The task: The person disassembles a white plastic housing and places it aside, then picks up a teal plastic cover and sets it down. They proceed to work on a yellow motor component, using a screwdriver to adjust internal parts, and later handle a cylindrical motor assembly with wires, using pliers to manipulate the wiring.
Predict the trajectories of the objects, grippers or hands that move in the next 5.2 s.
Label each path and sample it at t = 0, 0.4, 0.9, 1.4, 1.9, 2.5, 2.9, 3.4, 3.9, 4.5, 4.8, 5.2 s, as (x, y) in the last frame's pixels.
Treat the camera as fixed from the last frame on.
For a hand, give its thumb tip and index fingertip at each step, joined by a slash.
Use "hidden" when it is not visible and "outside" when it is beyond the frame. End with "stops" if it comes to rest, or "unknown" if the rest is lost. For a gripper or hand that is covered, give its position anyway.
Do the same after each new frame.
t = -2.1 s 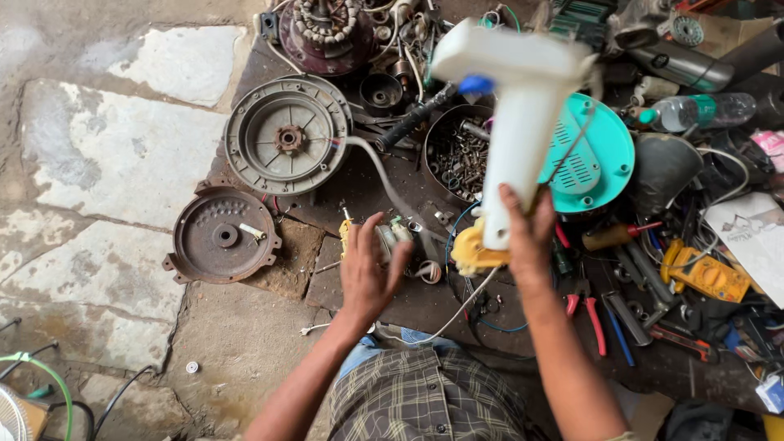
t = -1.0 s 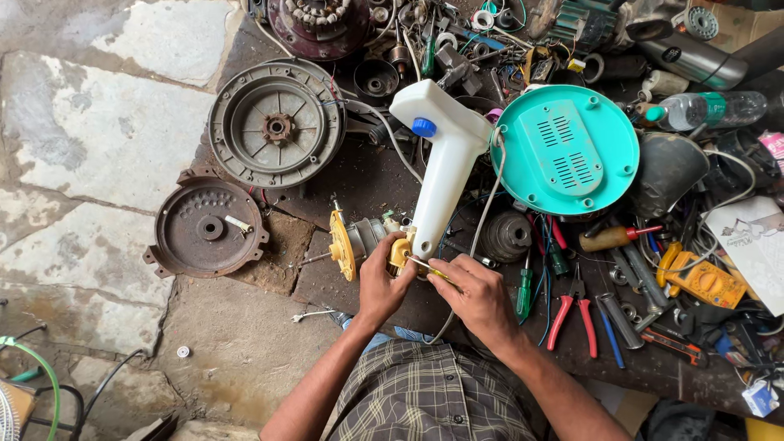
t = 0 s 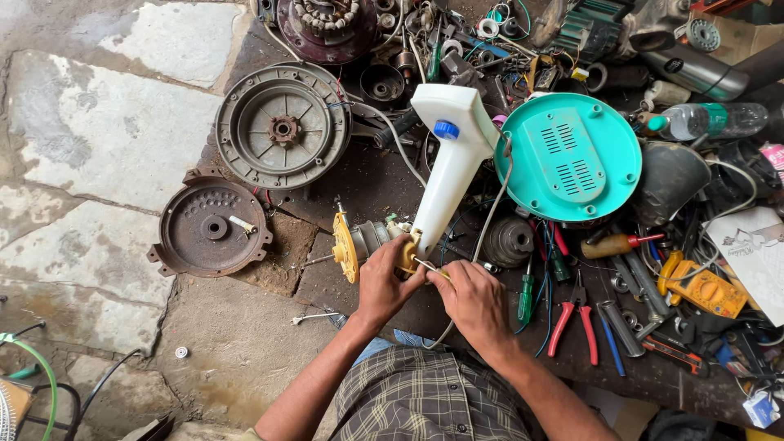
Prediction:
white plastic fan housing with blue knob: (450, 172) (451, 172) (456, 176) (460, 178) (441, 180) (478, 259) (387, 364) (161, 332) (110, 408) (125, 429) (151, 414) outside
small yellow-handled screwdriver: (437, 272) (432, 267) (431, 269) (448, 281) (511, 277) (496, 300) (484, 318) (466, 345) stops
left hand: (424, 265)/(408, 234) (426, 267)/(408, 236) (429, 272)/(411, 239) (431, 274)/(413, 240) (390, 259)/(384, 238) (412, 366)/(414, 320) (350, 364)/(396, 290) (139, 397)/(98, 334) outside/(75, 391) outside/(111, 400) (180, 436)/(128, 393) outside/(182, 406)
right hand: (433, 275)/(447, 275) (434, 275)/(453, 277) (435, 276)/(452, 276) (436, 279)/(446, 267) (492, 272)/(498, 264) (498, 253)/(465, 239) (371, 332)/(358, 309) (311, 431)/(312, 422) outside/(248, 437) (274, 417)/(279, 406) (240, 392)/(242, 387) (258, 351)/(261, 347)

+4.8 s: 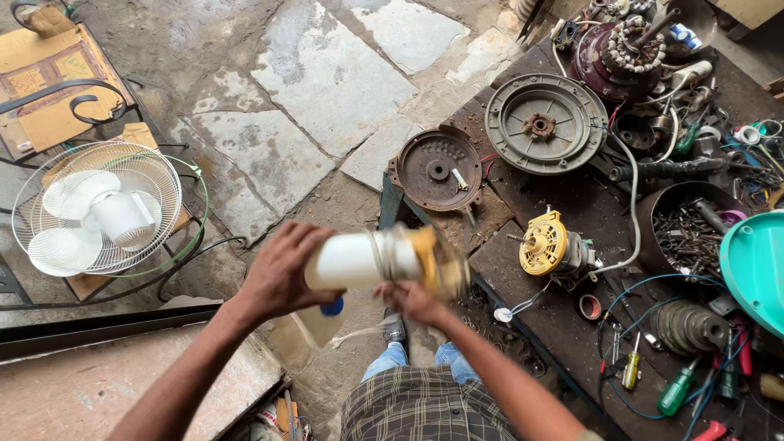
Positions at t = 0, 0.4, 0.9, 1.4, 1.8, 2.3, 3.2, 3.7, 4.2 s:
white plastic fan housing with blue knob: (347, 263) (328, 315) (339, 327) (337, 323) (266, 257) (126, 249) (104, 171) stops
teal round plastic cover: (760, 272) (760, 272) (760, 272) (760, 272) (760, 272) (760, 272) (760, 272) (760, 272) outside
left hand: (332, 300)/(332, 240) (308, 331)/(336, 282) (332, 342)/(346, 287) (345, 345)/(338, 294) (303, 271)/(269, 258) (143, 248)/(143, 245) (207, 204)/(200, 202) (484, 250)/(487, 243) (523, 269)/(521, 272)
right hand: (378, 302)/(372, 302) (407, 282)/(405, 281) (407, 294)/(408, 288) (388, 276)/(385, 272) (315, 276)/(304, 254) (226, 254)/(222, 236) (403, 265)/(403, 268) (756, 298)/(728, 297) outside

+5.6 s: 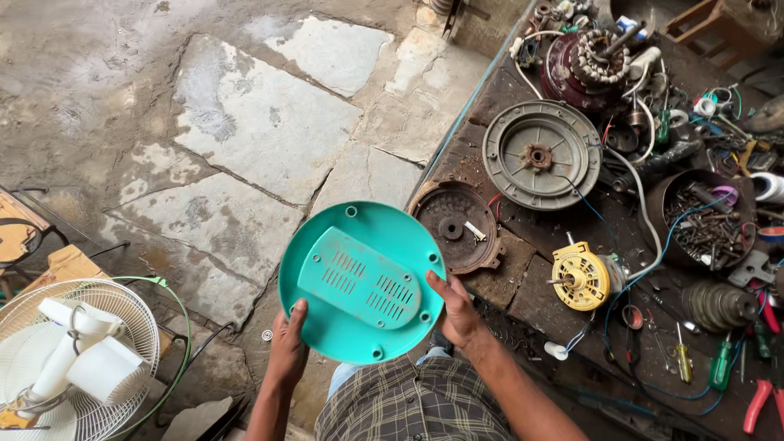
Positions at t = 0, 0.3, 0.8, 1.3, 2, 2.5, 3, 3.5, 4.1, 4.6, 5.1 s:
teal round plastic cover: (363, 282) (376, 275) (357, 286) (356, 287) (79, 393) outside (4, 388) (4, 388) (4, 388) hidden hidden
fan motor with yellow end plate: (586, 277) (586, 277) (586, 277) (586, 277) (586, 277) (586, 277) (586, 277) (586, 277) (586, 277) (660, 275) (717, 284)
left hand: (297, 299)/(313, 294) (311, 291)/(325, 287) (302, 310)/(309, 297) (301, 313)/(310, 299) (126, 413)/(116, 419) (10, 429)/outside (296, 245)/(286, 238) (468, 37)/(464, 32) (585, 270)/(573, 271) (581, 274)/(566, 279) (644, 284)/(625, 286)
right hand: (431, 275)/(415, 261) (438, 280)/(421, 264) (423, 282)/(405, 266) (432, 285)/(409, 270) (405, 310)/(395, 308) (428, 311)/(423, 309) (356, 350)/(357, 349) (460, 410)/(449, 404) (680, 340)/(671, 343) (686, 336)/(684, 335) (701, 349)/(702, 344)

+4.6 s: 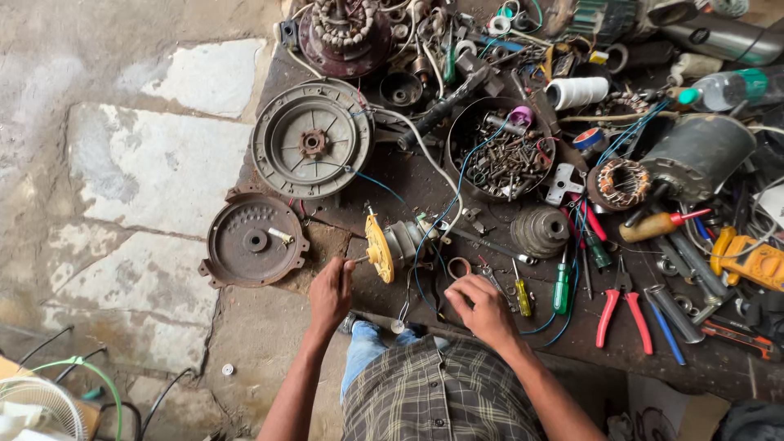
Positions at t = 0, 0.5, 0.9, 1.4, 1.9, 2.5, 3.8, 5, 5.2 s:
fan motor with yellow end plate: (392, 246) (377, 259) (376, 256) (377, 258) (393, 267) (384, 258) (383, 256) (391, 254) (392, 256)
small yellow-handled screwdriver: (521, 292) (521, 292) (514, 288) (479, 267) (421, 260) (410, 252) (399, 228) hidden hidden
left hand: (349, 259)/(346, 265) (371, 263)/(355, 270) (393, 267)/(376, 246) (396, 288)/(345, 225) (398, 300)/(372, 231) (395, 282)/(363, 220) (386, 268)/(367, 227) (402, 281)/(378, 223) (405, 292)/(384, 226)
right hand: (448, 291)/(452, 289) (481, 294)/(485, 288) (510, 299)/(523, 294) (473, 269)/(480, 258) (410, 257)/(418, 247) (401, 252)/(409, 242) (397, 234)/(414, 230) (415, 237)/(418, 229) (402, 246)/(401, 237)

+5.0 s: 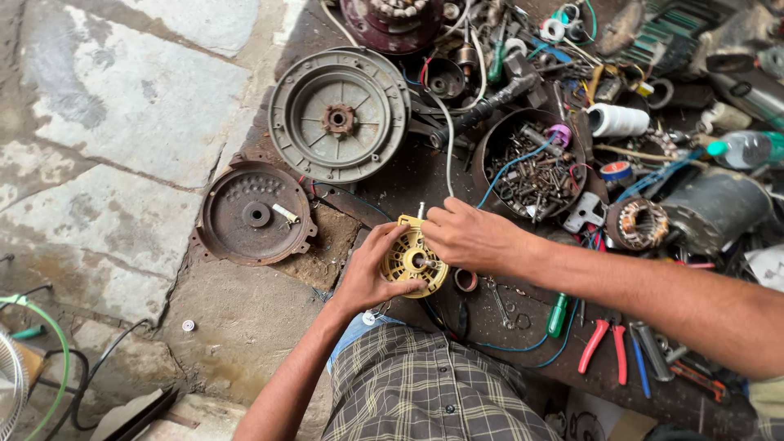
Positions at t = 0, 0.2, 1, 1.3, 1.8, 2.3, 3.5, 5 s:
left hand: (423, 288)/(407, 223) (426, 302)/(414, 229) (420, 275)/(420, 233) (419, 275)/(419, 232) (418, 273)/(415, 231) (418, 272)/(414, 232) (420, 273)/(413, 233) (401, 251)/(409, 233)
right hand: (446, 246)/(450, 238) (434, 255)/(435, 246) (455, 249)/(454, 232) (456, 251)/(453, 235) (451, 253)/(456, 240) (451, 246)/(464, 246) (455, 250)/(448, 244) (447, 251)/(441, 227)

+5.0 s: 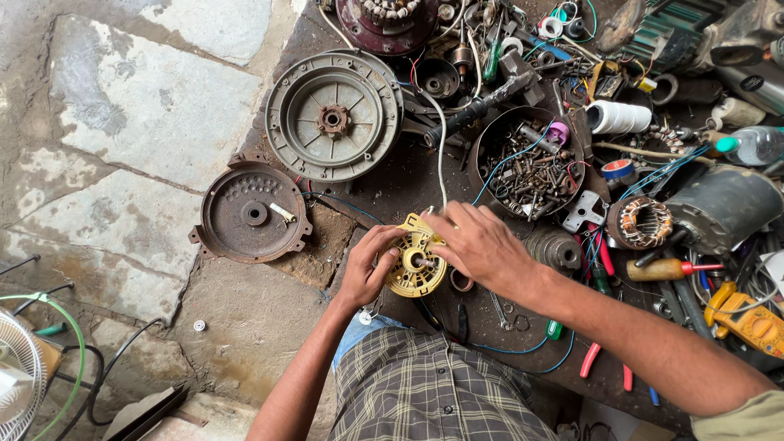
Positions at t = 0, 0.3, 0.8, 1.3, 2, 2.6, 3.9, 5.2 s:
right hand: (439, 250)/(433, 226) (437, 252)/(433, 231) (438, 249)/(444, 240) (444, 252)/(442, 230) (447, 250)/(445, 232) (424, 289)/(427, 278) (421, 285)/(420, 275) (423, 297)/(421, 285)

